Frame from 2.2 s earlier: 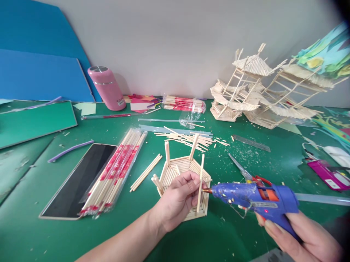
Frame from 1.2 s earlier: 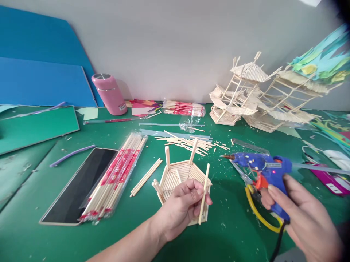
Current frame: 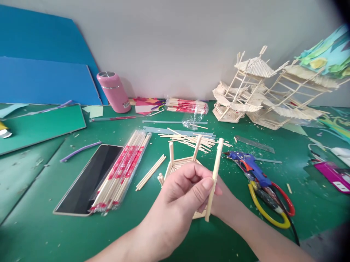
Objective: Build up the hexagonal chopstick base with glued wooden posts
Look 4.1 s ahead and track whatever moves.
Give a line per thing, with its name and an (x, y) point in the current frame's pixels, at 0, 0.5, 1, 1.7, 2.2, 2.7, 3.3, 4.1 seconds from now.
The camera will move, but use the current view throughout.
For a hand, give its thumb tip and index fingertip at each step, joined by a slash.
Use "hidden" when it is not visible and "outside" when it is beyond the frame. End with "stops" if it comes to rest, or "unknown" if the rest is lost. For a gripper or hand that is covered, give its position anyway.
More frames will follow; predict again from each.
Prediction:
short wooden chopstick piece: (214, 179) (202, 170) (203, 170) (207, 181) stops
short wooden chopstick piece: hidden hidden hidden (223, 180) (212, 184) (208, 182) stops
left hand: (217, 179)/(218, 189) (205, 170)/(204, 177) (204, 169)/(204, 176) (211, 178)/(209, 188) (207, 177)/(207, 186) (206, 177)/(206, 187) stops
right hand: (188, 184)/(189, 188) (187, 179)/(181, 177) (195, 191)/(186, 188) (224, 174)/(215, 170) (211, 180)/(204, 181) (209, 178)/(207, 186) (208, 172)/(208, 183) (210, 168)/(209, 175)

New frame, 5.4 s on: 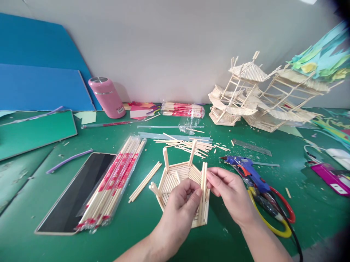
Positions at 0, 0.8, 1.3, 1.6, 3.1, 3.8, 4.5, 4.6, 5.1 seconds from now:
short wooden chopstick piece: (202, 192) (207, 191) (207, 187) (212, 187) (212, 187) (208, 188) (212, 188) (212, 189) (200, 188)
short wooden chopstick piece: (205, 193) (209, 191) (210, 189) (215, 188) (215, 188) (211, 190) (215, 190) (215, 190) (202, 189)
left hand: (204, 188)/(203, 197) (217, 200)/(214, 200) (205, 197)/(210, 198) (212, 196)/(212, 215) (212, 193)/(208, 206) (207, 201)/(212, 202) (210, 191)/(209, 210) (210, 191)/(208, 209) (209, 191)/(209, 189)
right hand: (207, 174)/(201, 175) (212, 173)/(205, 172) (217, 177)/(210, 173) (219, 176)/(212, 172) (217, 176)/(213, 176) (218, 179)/(212, 177) (221, 176)/(214, 176) (221, 175)/(213, 176) (204, 178)/(200, 180)

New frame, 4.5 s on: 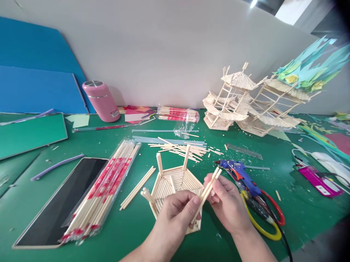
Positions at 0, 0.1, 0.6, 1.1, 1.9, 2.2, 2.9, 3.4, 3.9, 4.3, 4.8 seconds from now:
short wooden chopstick piece: (205, 194) (205, 194) (193, 193) (192, 197) (194, 195) (194, 196) (195, 219) (184, 223) (182, 220) stops
short wooden chopstick piece: (207, 195) (207, 196) (195, 195) (195, 198) (197, 196) (197, 197) (197, 219) (187, 223) (185, 221) stops
left hand: (202, 196)/(202, 216) (203, 197)/(201, 215) (202, 196)/(202, 194) (198, 193)/(201, 209) (199, 199)/(198, 214) (201, 198)/(200, 212) (194, 196)/(205, 207) (188, 204)/(194, 216) (189, 202)/(194, 223) (191, 203)/(193, 220) (191, 203)/(194, 219)
right hand: (213, 181)/(207, 181) (213, 180)/(206, 181) (197, 184)/(193, 185) (203, 174)/(197, 182) (199, 173)/(204, 187) (199, 173)/(204, 188) (192, 183)/(191, 195) (187, 188)/(180, 198) (186, 188)/(183, 201) stops

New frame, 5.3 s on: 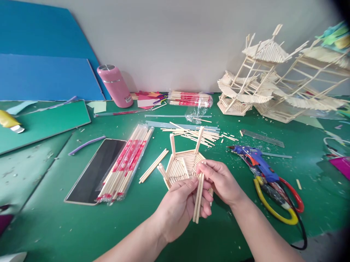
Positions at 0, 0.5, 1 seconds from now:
short wooden chopstick piece: (197, 195) (199, 194) (190, 185)
short wooden chopstick piece: (200, 196) (201, 195) (193, 185)
left hand: (197, 178)/(212, 187) (201, 182)/(212, 189) (192, 175)/(202, 180)
right hand: (201, 165)/(198, 176) (201, 167)/(199, 177) (226, 157)/(223, 155)

